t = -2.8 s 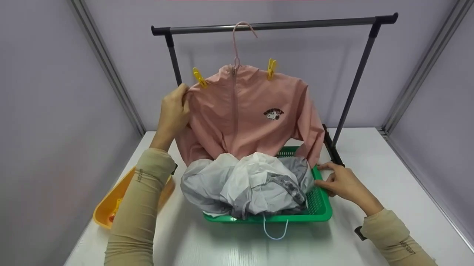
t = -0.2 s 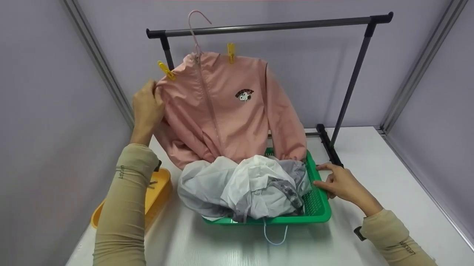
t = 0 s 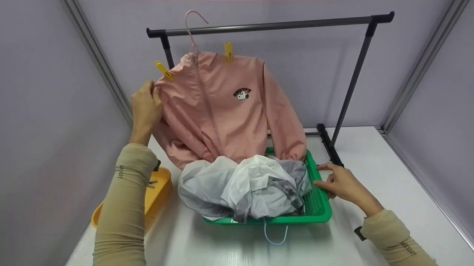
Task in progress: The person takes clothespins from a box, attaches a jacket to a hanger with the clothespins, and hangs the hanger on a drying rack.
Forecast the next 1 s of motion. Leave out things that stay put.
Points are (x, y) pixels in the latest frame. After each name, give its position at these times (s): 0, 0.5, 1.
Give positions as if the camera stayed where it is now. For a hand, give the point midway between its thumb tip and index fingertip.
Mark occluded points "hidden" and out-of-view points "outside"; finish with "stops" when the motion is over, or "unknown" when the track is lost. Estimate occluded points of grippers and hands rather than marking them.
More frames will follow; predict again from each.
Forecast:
right hand: (314, 175) (318, 180) (321, 185)

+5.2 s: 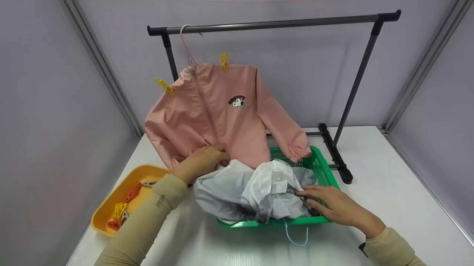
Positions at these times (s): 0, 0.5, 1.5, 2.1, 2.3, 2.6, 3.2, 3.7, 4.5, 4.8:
pink jacket on pink hanger: (217, 117) (215, 117) (207, 114) (208, 116) (208, 116) (208, 116) (209, 116) (204, 116) stops
left hand: (224, 165) (220, 155) (199, 121) (204, 134) (210, 149) (208, 168) (191, 168) (170, 148) (192, 156) (213, 149)

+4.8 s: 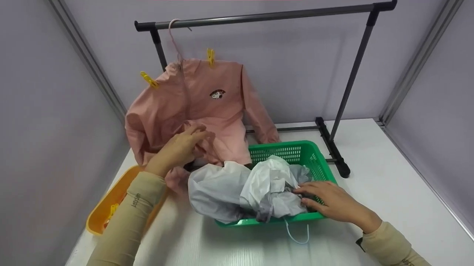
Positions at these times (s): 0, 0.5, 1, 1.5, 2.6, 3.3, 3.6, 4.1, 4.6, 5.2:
left hand: (207, 146) (214, 156) (207, 136) (192, 130) (207, 156) unknown

